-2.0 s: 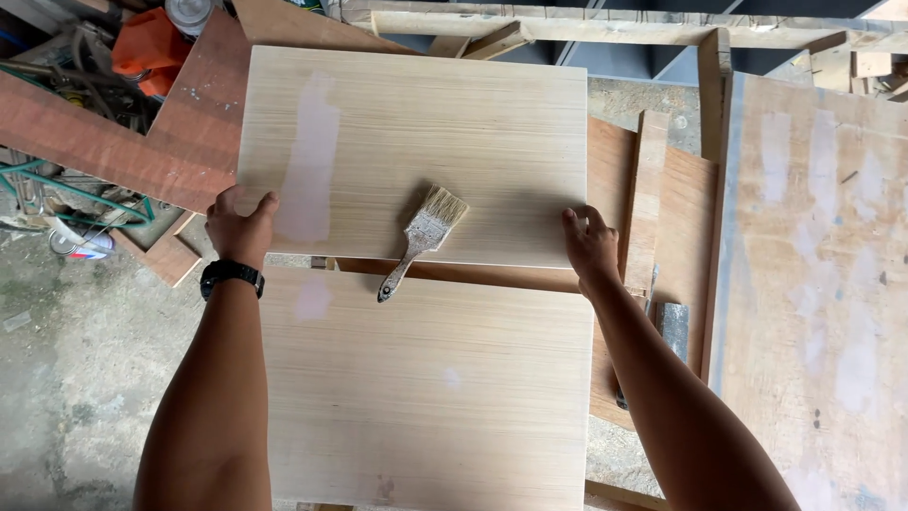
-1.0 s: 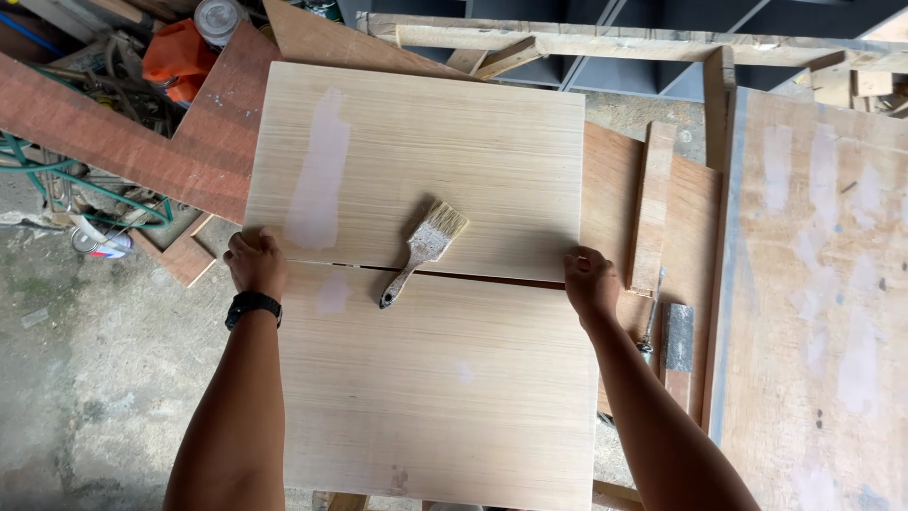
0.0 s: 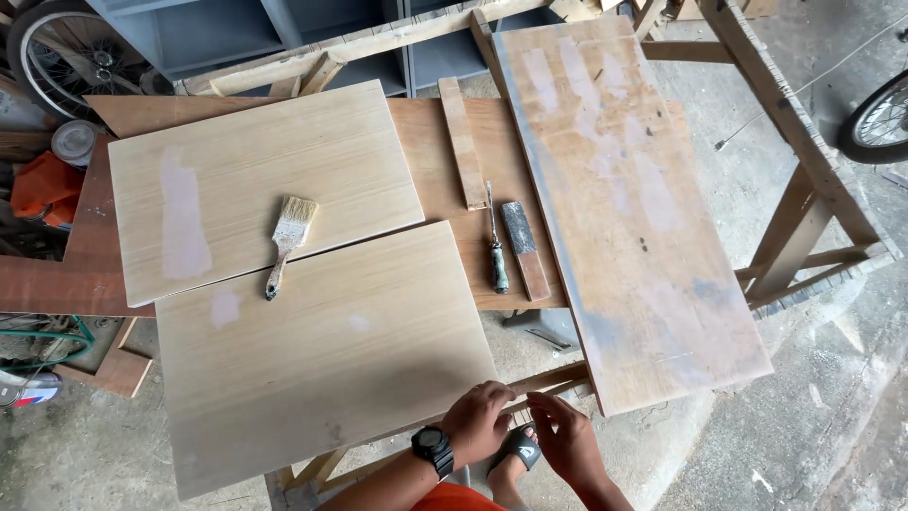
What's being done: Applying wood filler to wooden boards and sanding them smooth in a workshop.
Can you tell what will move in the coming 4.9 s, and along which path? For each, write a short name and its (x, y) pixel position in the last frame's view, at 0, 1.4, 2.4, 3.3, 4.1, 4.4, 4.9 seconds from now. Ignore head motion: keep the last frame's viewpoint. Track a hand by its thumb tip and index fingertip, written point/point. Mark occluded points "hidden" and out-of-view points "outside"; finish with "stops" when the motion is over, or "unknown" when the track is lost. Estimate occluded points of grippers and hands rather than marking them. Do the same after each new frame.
light wooden board with long pink filler stripe: (264, 190) (264, 190) (264, 190) (264, 190) (271, 186) (280, 186) (241, 184)
paintbrush: (288, 238) (288, 238) (290, 231) (511, 201) (529, 198) stops
left hand: (505, 417)/(516, 396) (356, 258)/(335, 244) (301, 258)/(282, 235) (468, 274)/(462, 262) (157, 329)/(145, 331) (142, 291)/(152, 304) (64, 263)/(76, 267)
right hand: (535, 410)/(528, 399) (366, 248)/(368, 216) (406, 186)/(420, 172) (513, 190)/(516, 194) (402, 195)/(421, 181) (389, 182)/(409, 173) (402, 171)/(414, 187)

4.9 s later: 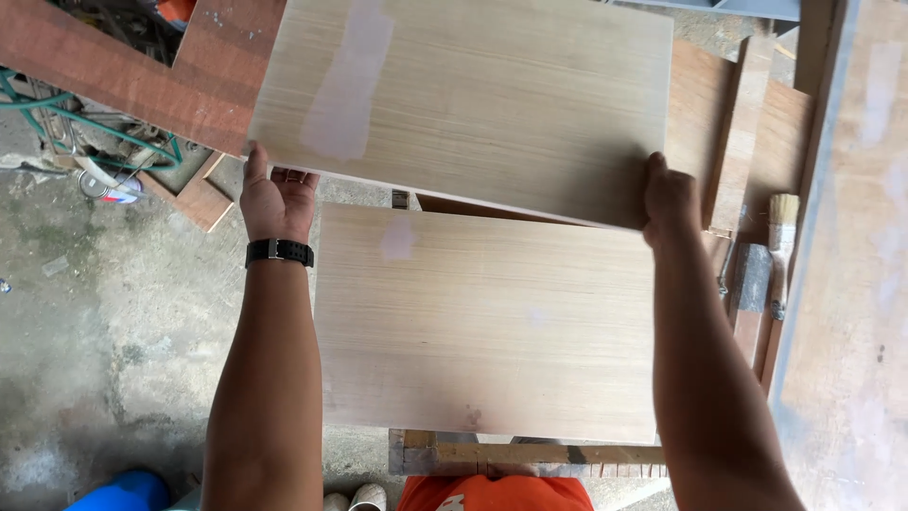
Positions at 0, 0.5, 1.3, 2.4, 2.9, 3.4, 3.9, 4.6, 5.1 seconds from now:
light wooden board with long pink filler stripe: (465, 97) (525, 188) (475, 344) (473, 341) (472, 306) (482, 306) stops
left hand: (255, 135)/(261, 140) (441, 251)/(431, 238) (396, 340)/(395, 312) (365, 398)/(399, 346) (374, 384)/(400, 330) (364, 402)/(391, 351) (317, 443)/(356, 399) (103, 245)/(41, 229) outside
right hand: (660, 155)/(650, 174) (635, 355)/(607, 361) outside/(402, 507) (373, 496)/(425, 490) (505, 506)/(546, 500) outside/(328, 475) (397, 482)/(453, 480) (196, 277)/(205, 259) (304, 41)/(302, 26)

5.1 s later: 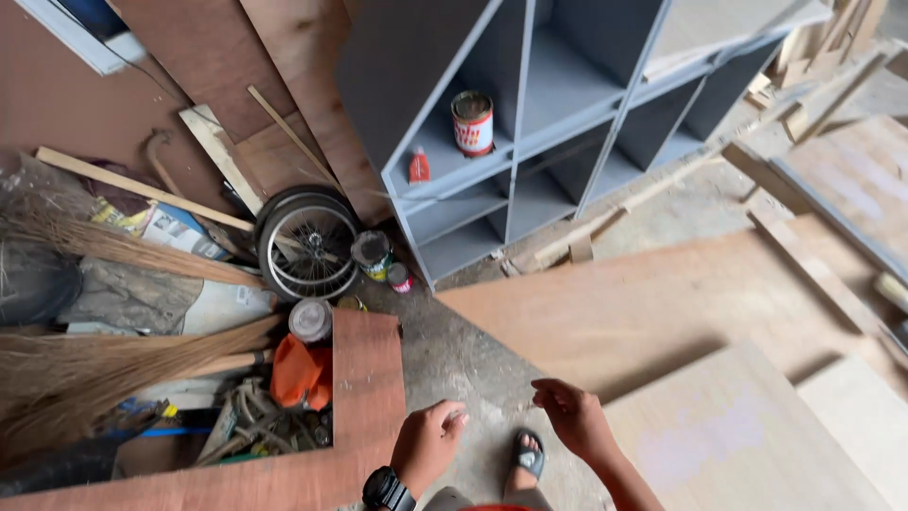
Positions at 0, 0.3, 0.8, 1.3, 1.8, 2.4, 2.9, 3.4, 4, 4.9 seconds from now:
red and white can of wood filler: (472, 124) (472, 124) (482, 150) (488, 162) (602, 353) (617, 366) (624, 361) stops
small red hardener tube: (418, 166) (418, 166) (432, 165) (448, 163) (534, 315) (566, 333) stops
dark metal scraper blade: hidden hidden hidden (477, 143) (477, 143) (477, 143) (490, 141) (495, 152) (576, 300) (549, 330)
dark metal scraper blade: hidden hidden hidden hidden (492, 115) (492, 115) (487, 117) (493, 127) (574, 249) (478, 257)
left hand: (462, 419)/(462, 410) (442, 258)/(441, 255) (443, 177)/(431, 178) (451, 169)/(456, 153) (527, 325)/(542, 306) (562, 340)/(571, 315) (503, 157)/(485, 119) (479, 154)/(489, 142) (580, 276)/(558, 280) (455, 282)/(476, 269)
right hand: (545, 398)/(534, 388) (499, 225)/(495, 214) (458, 119)/(490, 89) (467, 123)/(516, 82) (582, 318)/(651, 304) (591, 326)/(668, 310) (505, 235)/(514, 225) (503, 229)/(508, 224) (601, 295)/(606, 289) (540, 328)/(552, 324)

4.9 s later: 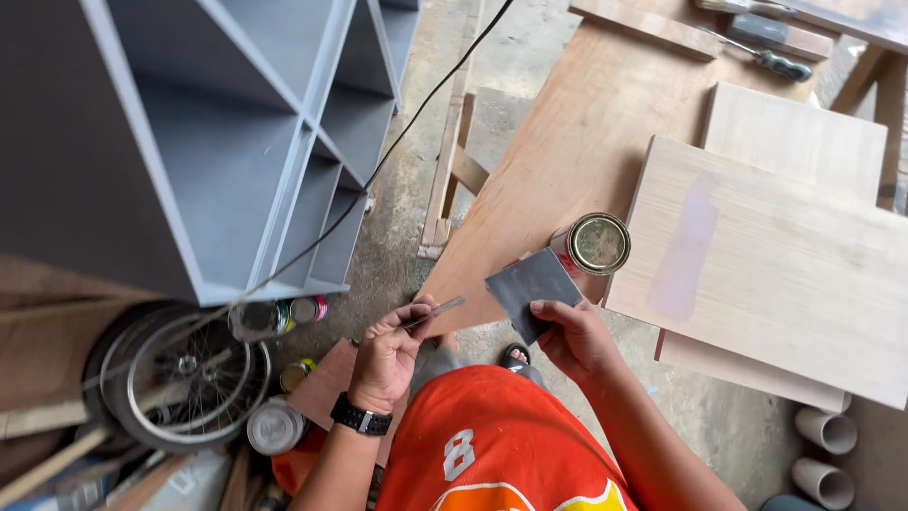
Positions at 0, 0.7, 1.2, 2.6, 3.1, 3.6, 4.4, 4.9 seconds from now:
dark metal scraper blade: (535, 294) (547, 341) (533, 330) (488, 296) (474, 292) (495, 266) (525, 223) (507, 234)
dark metal scraper blade: (431, 314) (470, 426) (465, 416) (387, 351) (432, 354) (449, 360) (531, 263) (545, 237)
left hand: (419, 340)/(425, 308) (457, 402)/(438, 389) (457, 370)/(457, 364) (375, 328)/(379, 317) (449, 288)/(460, 303) (473, 301)/(473, 319) (529, 226)/(521, 229) (514, 229)/(518, 223)
right hand: (534, 306)/(539, 291) (543, 360)/(546, 356) (541, 347)/(537, 332) (497, 299)/(495, 296) (487, 303)/(484, 307) (517, 273)/(512, 283) (668, 207)/(650, 203) (764, 69)/(773, 47)

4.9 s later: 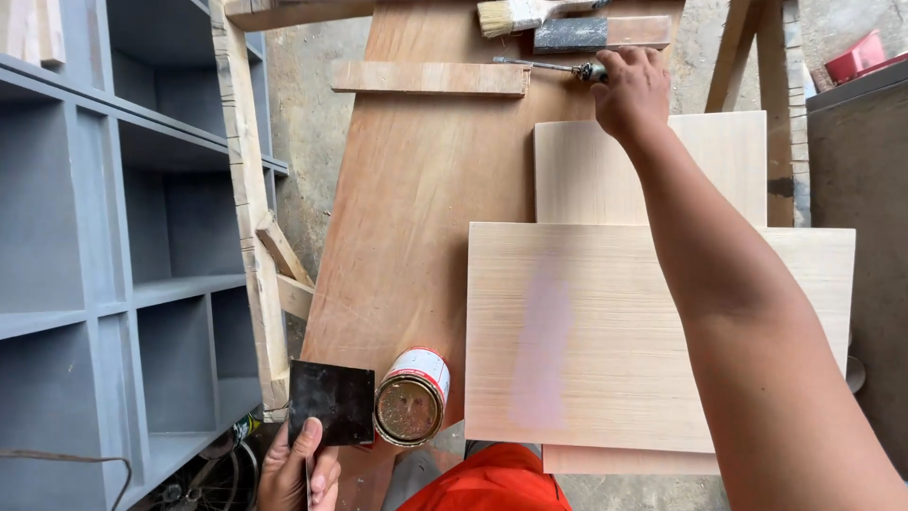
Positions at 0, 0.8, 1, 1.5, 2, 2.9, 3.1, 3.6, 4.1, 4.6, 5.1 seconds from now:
red and white can of wood filler: (413, 397) (413, 397) (413, 397) (402, 388) (364, 355) stops
dark metal scraper blade: (332, 403) (400, 459) outside outside outside outside outside outside outside outside outside
dark metal scraper blade: (308, 480) outside outside outside outside outside outside outside outside outside outside
green-handled screwdriver: (582, 71) (463, 341) (364, 453) (283, 509) (299, 493) (296, 502) (299, 505) outside outside (479, 481) (654, 444)
left hand: (312, 427)/(311, 424) (359, 451)/(384, 432) outside/(396, 506) outside outside outside outside outside outside outside (612, 506)/(610, 504)
right hand: (596, 87)/(601, 53) (455, 365)/(456, 365) (366, 485)/(393, 499) (378, 431)/(416, 365) (405, 379)/(404, 322) (485, 390)/(488, 346) (459, 490)/(447, 447) (434, 496)/(429, 451) (465, 485)/(471, 444) (678, 435)/(691, 399) (653, 434)/(645, 386)

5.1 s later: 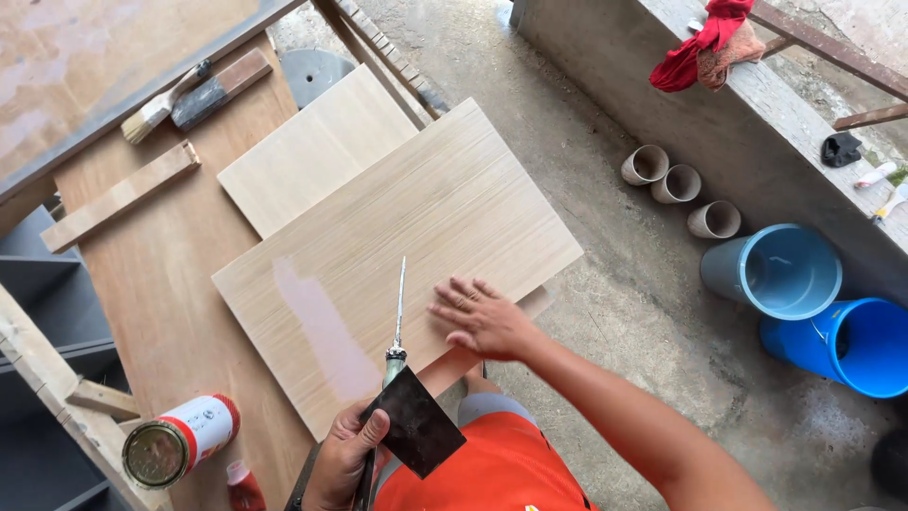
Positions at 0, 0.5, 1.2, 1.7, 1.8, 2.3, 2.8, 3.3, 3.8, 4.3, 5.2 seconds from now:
dark metal scraper blade: (414, 423) (420, 391) (401, 390) (392, 389) (380, 397) (309, 503) outside outside outside outside outside
dark metal scraper blade: (365, 483) (376, 440) (364, 451) (355, 459) (344, 477) outside outside outside outside outside outside
green-handled screwdriver: (396, 345) (396, 319) (368, 329) (357, 329) (345, 336) (268, 433) outside outside (223, 502) (277, 490) (239, 484)
left hand: (382, 414)/(397, 413) (387, 383)/(406, 390) (371, 384)/(384, 414) (360, 382)/(384, 387) (349, 389)/(372, 399) (274, 509)/(281, 489) outside outside outside outside outside
right hand: (446, 337)/(428, 306) (443, 260)/(423, 232) (464, 106)/(480, 74) (495, 175)/(510, 140) (516, 196)/(534, 160) (383, 354)/(374, 335) (216, 306)/(206, 275) (328, 462)/(300, 435) outside outside/(264, 504) outside/(216, 507)

